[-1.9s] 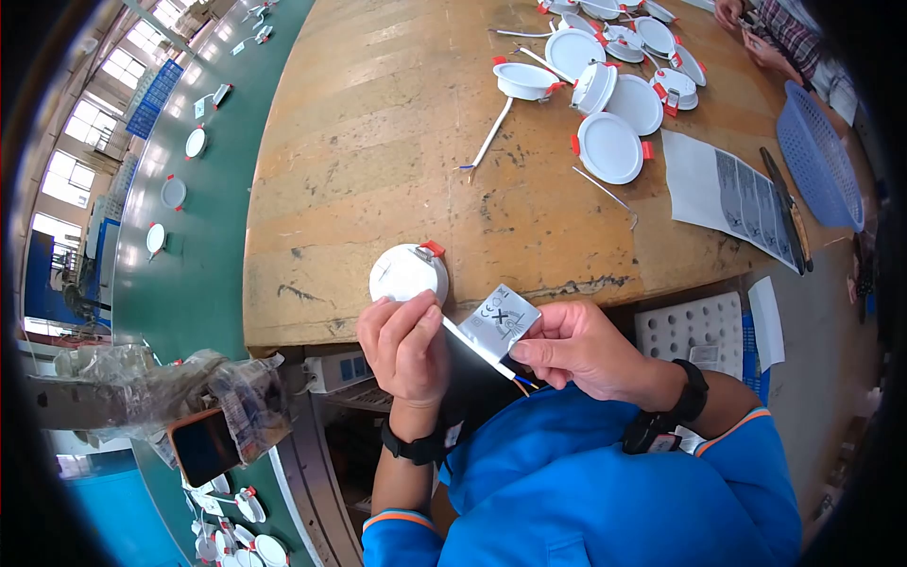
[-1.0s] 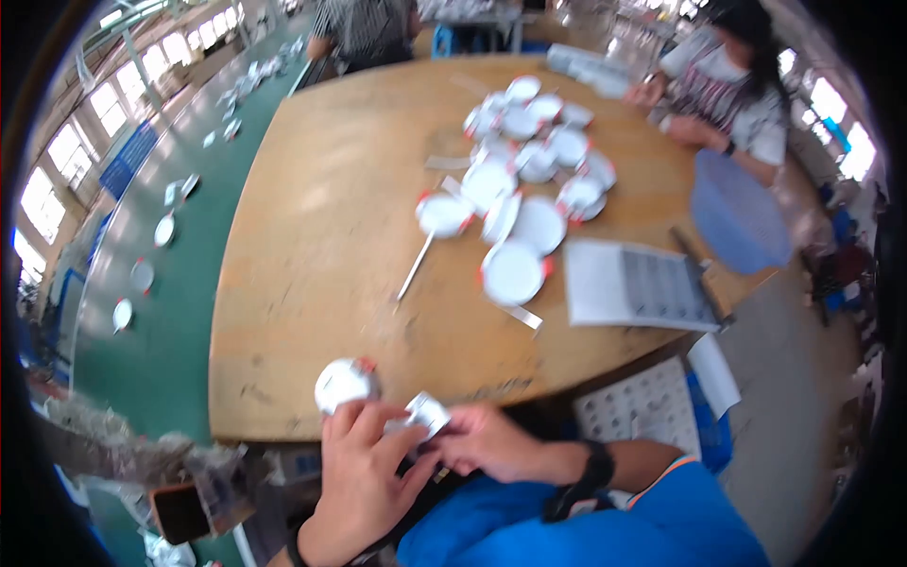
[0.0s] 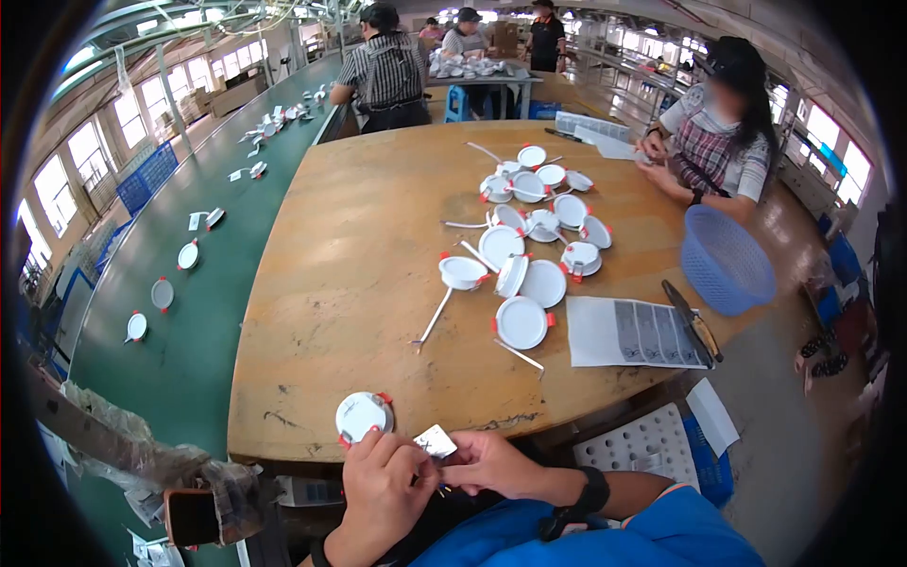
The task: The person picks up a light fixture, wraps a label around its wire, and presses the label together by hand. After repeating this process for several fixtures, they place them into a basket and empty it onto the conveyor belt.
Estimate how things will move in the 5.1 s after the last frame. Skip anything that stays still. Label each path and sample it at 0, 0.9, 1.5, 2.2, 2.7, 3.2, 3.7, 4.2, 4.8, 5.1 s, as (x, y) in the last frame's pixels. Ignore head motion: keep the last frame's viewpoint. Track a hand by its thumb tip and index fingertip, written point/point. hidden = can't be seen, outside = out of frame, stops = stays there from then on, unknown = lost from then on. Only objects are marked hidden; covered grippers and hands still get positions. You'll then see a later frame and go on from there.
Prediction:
white round light fixture with red clips and wire: (364, 418) (357, 415) (352, 413) (355, 412) (359, 411) (347, 410) (342, 413) stops
silver printed label: (435, 442) (427, 438) (419, 432) (415, 441) (417, 439) (412, 433) (404, 433) (393, 441) (365, 436) (352, 430)
left hand: (420, 465)/(419, 463) (411, 452)/(410, 452) (408, 455)/(407, 454) (426, 477)/(423, 451) (415, 451)/(414, 447) (413, 450)/(406, 448) (405, 450)/(399, 450) (372, 435)/(370, 444) (313, 417)/(320, 422) (317, 418)/(323, 423)
right hand: (440, 470)/(430, 462) (435, 455)/(443, 457) (435, 448)/(433, 445) (431, 454)/(431, 456) (426, 458)/(426, 464) (425, 443)/(430, 445) (418, 443)/(416, 446) (413, 448)/(417, 459) (416, 453)/(418, 466) (428, 477)/(436, 466)

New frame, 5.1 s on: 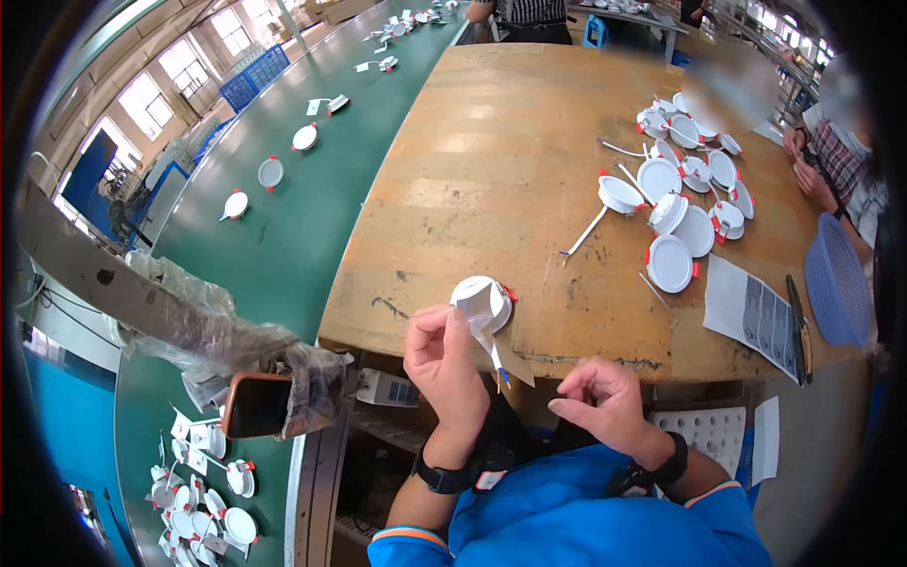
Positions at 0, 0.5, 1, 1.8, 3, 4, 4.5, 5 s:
white round light fixture with red clips and wire: (482, 305) (513, 306) (513, 306) (607, 481) (571, 485) (627, 465) hidden hidden
silver printed label: (490, 333) (490, 319) (536, 359) (605, 416) (571, 432) (589, 424) (611, 432) (635, 441)
left hand: (453, 313)/(458, 320) (446, 313)/(451, 327) (415, 299)/(424, 285) (590, 464)/(604, 450) (573, 457)/(580, 450) (590, 446)/(593, 433) unknown
right hand: (553, 404)/(563, 394) (521, 382)/(529, 370) (530, 366)/(533, 357) (639, 406)/(631, 401) (602, 421)/(587, 418) (636, 421)/(628, 411) unknown

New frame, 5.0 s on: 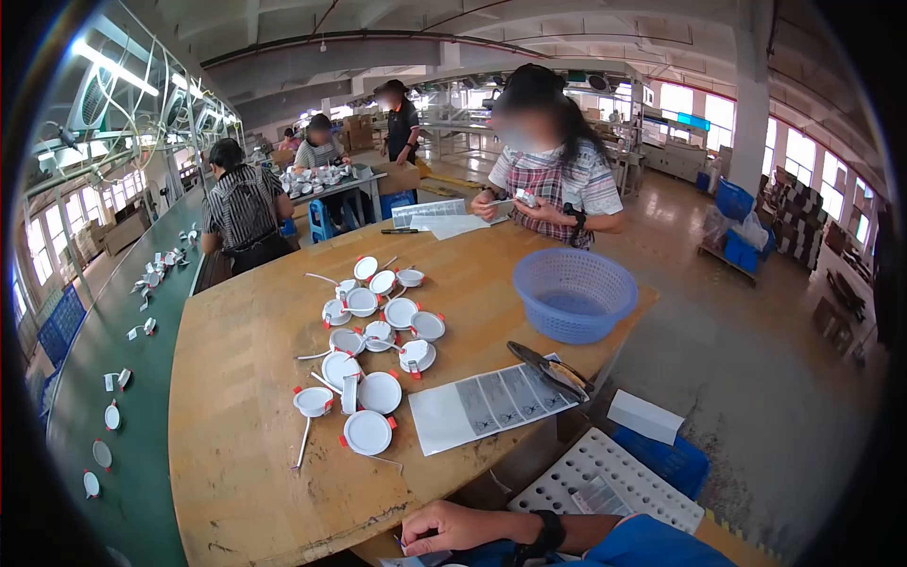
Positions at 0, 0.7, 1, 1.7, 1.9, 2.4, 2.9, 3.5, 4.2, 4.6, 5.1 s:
white round light fixture with red clips and wire: hidden outside outside outside outside outside outside outside outside outside (385, 566)
silver printed label: (404, 563) outside outside outside outside outside outside outside outside (357, 557) (382, 551)
left hand: outside/(424, 565) outside outside outside outside outside outside outside outside/(406, 564) outside/(354, 566) (372, 555)/(362, 543)
right hand: (410, 554)/(417, 549) (399, 562)/(387, 552) (382, 560)/(375, 552) (375, 563)/(374, 561) (380, 565)/(376, 564) outside (375, 560)/(377, 559) (374, 559)/(376, 558) (374, 558)/(371, 557) (342, 543)/(346, 542) (351, 528)/(353, 523)

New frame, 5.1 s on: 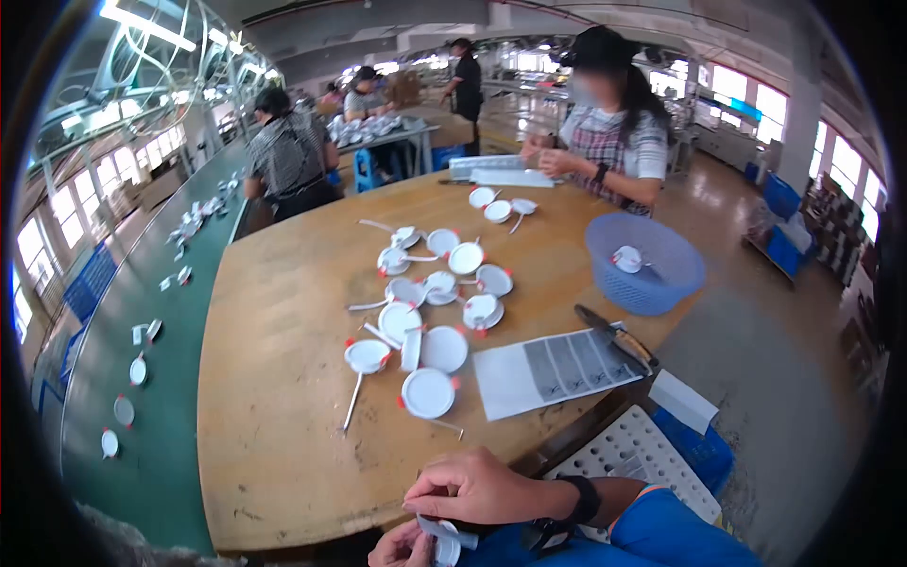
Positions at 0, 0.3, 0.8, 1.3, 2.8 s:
white round light fixture with red clips and wire: (444, 547) (434, 527) (388, 502) (391, 500) (447, 546)
silver printed label: (442, 530) (431, 497) (407, 484) (408, 479) (412, 494)
left hand: (424, 531)/(414, 518) (432, 513)/(433, 506) (413, 507)/(412, 505) (418, 505)/(409, 499) (418, 524)/(417, 512)
right hand: (417, 508)/(419, 501) (442, 456)/(438, 446) (547, 385)/(547, 382) (548, 387)/(549, 385) (461, 519)/(462, 507)

